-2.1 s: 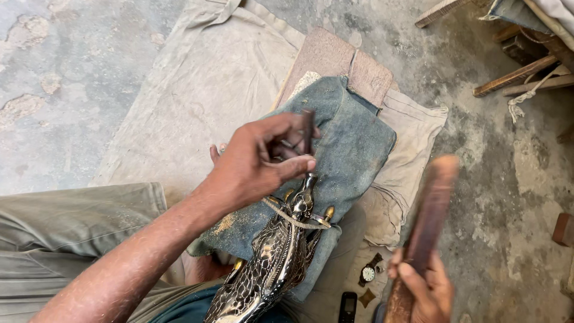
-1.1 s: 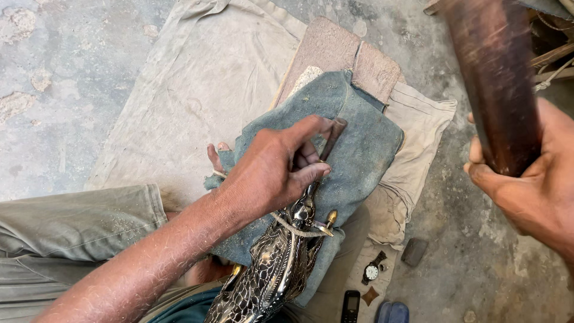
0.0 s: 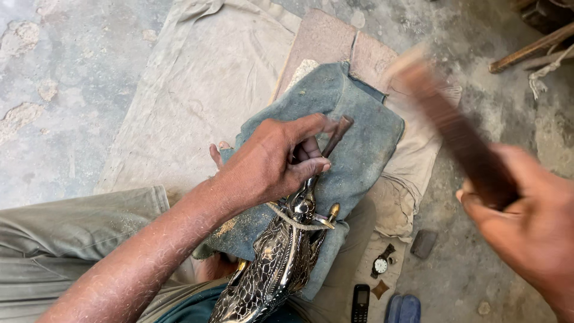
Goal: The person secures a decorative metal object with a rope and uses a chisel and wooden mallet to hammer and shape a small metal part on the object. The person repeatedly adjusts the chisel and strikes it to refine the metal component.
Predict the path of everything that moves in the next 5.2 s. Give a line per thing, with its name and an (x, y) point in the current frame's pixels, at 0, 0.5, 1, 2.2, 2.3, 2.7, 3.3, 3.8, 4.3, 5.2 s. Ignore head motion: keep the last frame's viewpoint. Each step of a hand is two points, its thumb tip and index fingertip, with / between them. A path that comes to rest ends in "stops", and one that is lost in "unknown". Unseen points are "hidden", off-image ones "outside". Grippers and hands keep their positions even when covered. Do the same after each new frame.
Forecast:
small metal chisel: (334, 141) (323, 143) (328, 143) (324, 145) (326, 145) (332, 149) (324, 155) (330, 170) (331, 170) (341, 175)
dark wooden mallet stick: (466, 148) (446, 118) (508, 121) (444, 116) (422, 126) (431, 139) (481, 131) (477, 165) (470, 156) (506, 174)
left hand: (328, 169)/(339, 130) (323, 172)/(325, 131) (327, 172)/(331, 138) (324, 176)/(322, 141) (324, 175)/(324, 139) (325, 177)/(329, 141) (320, 186)/(314, 163) (325, 196)/(333, 157) (327, 199)/(335, 154) (329, 203)/(345, 161)
right hand: (471, 201)/(474, 165) (475, 179)/(475, 150) (467, 183)/(471, 153) (455, 155)/(463, 120) (453, 166)/(457, 135) (458, 178)/(457, 145) (452, 170)/(472, 120) (450, 225)/(466, 185) (464, 220)/(469, 184) (459, 241)/(478, 207)

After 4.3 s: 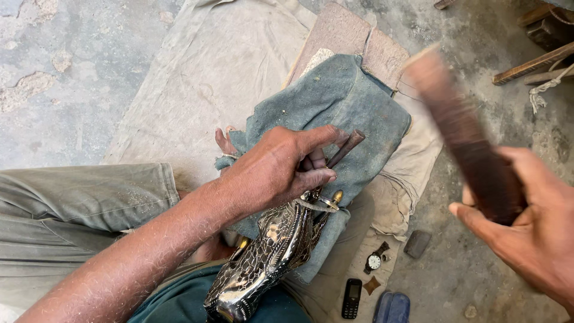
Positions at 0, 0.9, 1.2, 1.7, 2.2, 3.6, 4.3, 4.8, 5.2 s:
small metal chisel: (341, 153) (350, 160) (353, 163) (356, 168) (361, 171) (338, 119) (344, 143) stops
dark wooden mallet stick: (472, 154) (505, 173) (450, 204) (465, 207) (522, 213) (431, 284) (478, 167) (412, 161) (467, 130)
left hand: (334, 181)/(346, 138) (336, 185)/(355, 147) (336, 188)/(360, 146) (338, 190)/(369, 153) (338, 193)/(370, 159) (329, 153)/(343, 107) (330, 171)/(339, 137) stops
right hand: (461, 215)/(469, 181) (455, 235)/(475, 203) (452, 238)/(469, 206) (453, 253)/(472, 223) (458, 259)/(479, 237) (365, 254)/(396, 245) (425, 214)/(439, 186) (427, 210)/(430, 195) (427, 183)/(433, 159)

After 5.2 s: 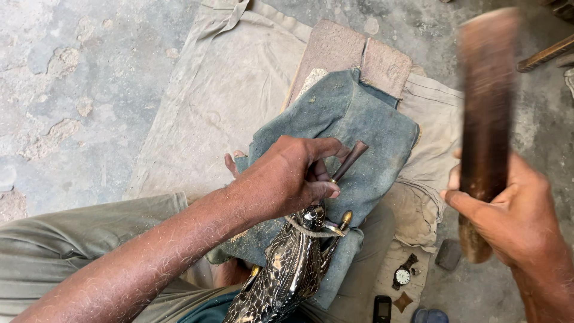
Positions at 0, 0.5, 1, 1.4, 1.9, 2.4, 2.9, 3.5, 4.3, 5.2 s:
small metal chisel: (347, 163) (348, 162) (347, 162) (346, 162) (344, 162) (345, 165) (318, 158) (369, 200) (374, 236) (376, 230)
dark wooden mallet stick: (485, 135) (434, 141) (429, 149) (471, 120) (457, 145) (443, 165) (468, 77) (499, 215) outside (440, 300)
left hand: (337, 195)/(344, 156) (337, 197)/(346, 153) (334, 196)/(345, 153) (338, 195)/(344, 153) (336, 193)/(344, 150) (336, 194)/(344, 156) (327, 187)/(303, 172) (342, 217)/(368, 190) (343, 241)/(392, 236) (343, 241)/(384, 231)
right hand: (446, 195)/(450, 169) (453, 203)/(452, 174) (446, 204)/(445, 178) (455, 208)/(451, 187) (463, 208)/(458, 186) (473, 206)/(473, 179) (469, 139)/(474, 107) (442, 254)/(460, 207) outside/(431, 322) (429, 317)/(427, 311)

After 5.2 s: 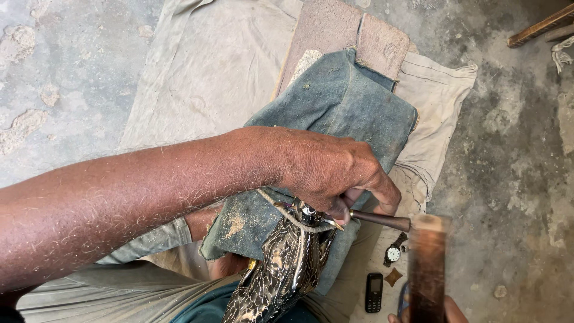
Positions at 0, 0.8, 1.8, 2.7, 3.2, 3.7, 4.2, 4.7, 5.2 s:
small metal chisel: (375, 219) (374, 212) (375, 203) (376, 199) (307, 150) (298, 150) stops
dark wooden mallet stick: (428, 274) (425, 265) (469, 257) (520, 258) (434, 288) (430, 91) (380, 56) (354, 65) (351, 50)
left hand: (342, 231)/(383, 219) (343, 224)/(376, 210) (345, 219)/(381, 203) (346, 216)/(381, 198) (315, 179)/(305, 162) (310, 176)/(294, 154) (313, 178)/(293, 163) (311, 178)/(296, 161) (314, 180)/(301, 152)
right hand: (418, 290)/(416, 284) (409, 291)/(421, 281) (409, 288)/(425, 280) (434, 278)/(451, 279) (379, 274)/(390, 251) (470, 136)/(452, 97) (442, 92)/(398, 45) (426, 97)/(389, 72) (400, 108)/(371, 43)

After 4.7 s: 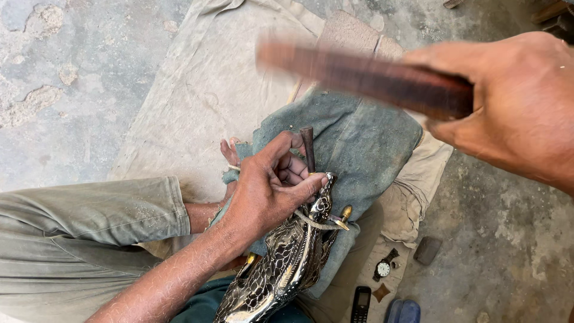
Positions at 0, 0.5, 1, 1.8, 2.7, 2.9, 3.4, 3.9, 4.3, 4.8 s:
small metal chisel: (309, 153) (313, 153) (314, 153) (317, 153) (342, 151) (349, 160) (351, 162) (348, 163) (353, 172) (361, 168)
dark wooden mallet stick: (372, 78) (371, 64) (363, 116) (371, 63) (479, 126) (487, 148) (482, 145) (514, 155) (452, 161) (473, 184)
left hand: (320, 179)/(308, 161) (323, 180)/(313, 153) (321, 179)/(314, 144) (321, 181)/(318, 145) (339, 183)/(341, 150) (341, 191)/(347, 144) (340, 194)/(354, 148) (340, 196)/(352, 148) (342, 202)/(363, 159) (343, 199)/(370, 156)
right hand: (435, 114)/(404, 88) (411, 122)/(390, 60) (427, 137)/(391, 97) (396, 128)/(380, 59) (442, 150)/(461, 103) (436, 203)/(450, 153) (460, 208)/(469, 182) (460, 204)/(470, 196) (461, 204)/(466, 184) (454, 230)/(472, 202)

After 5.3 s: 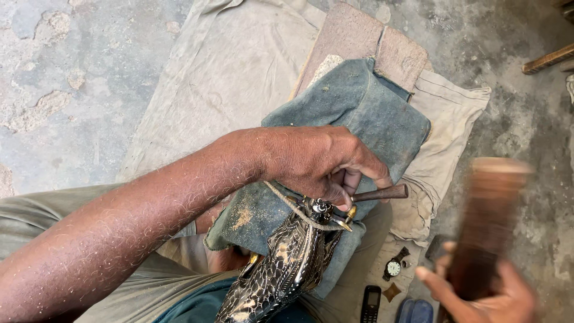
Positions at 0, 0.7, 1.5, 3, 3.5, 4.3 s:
small metal chisel: (377, 195) (379, 201) (383, 211) (346, 145) (336, 146) (349, 153)
dark wooden mallet stick: (480, 238) (445, 249) (515, 300) (454, 91) (410, 127) (426, 147)
left hand: (347, 210)/(393, 184) (349, 212)/(396, 201) (357, 218)/(399, 210) (342, 179)/(347, 140) (335, 178)/(333, 150) (340, 184)/(342, 156)
right hand: (439, 271)/(460, 251) (417, 286)/(433, 269) (417, 297)/(434, 290) (477, 129)/(467, 135) (447, 148)/(439, 127) (452, 197)/(452, 179)

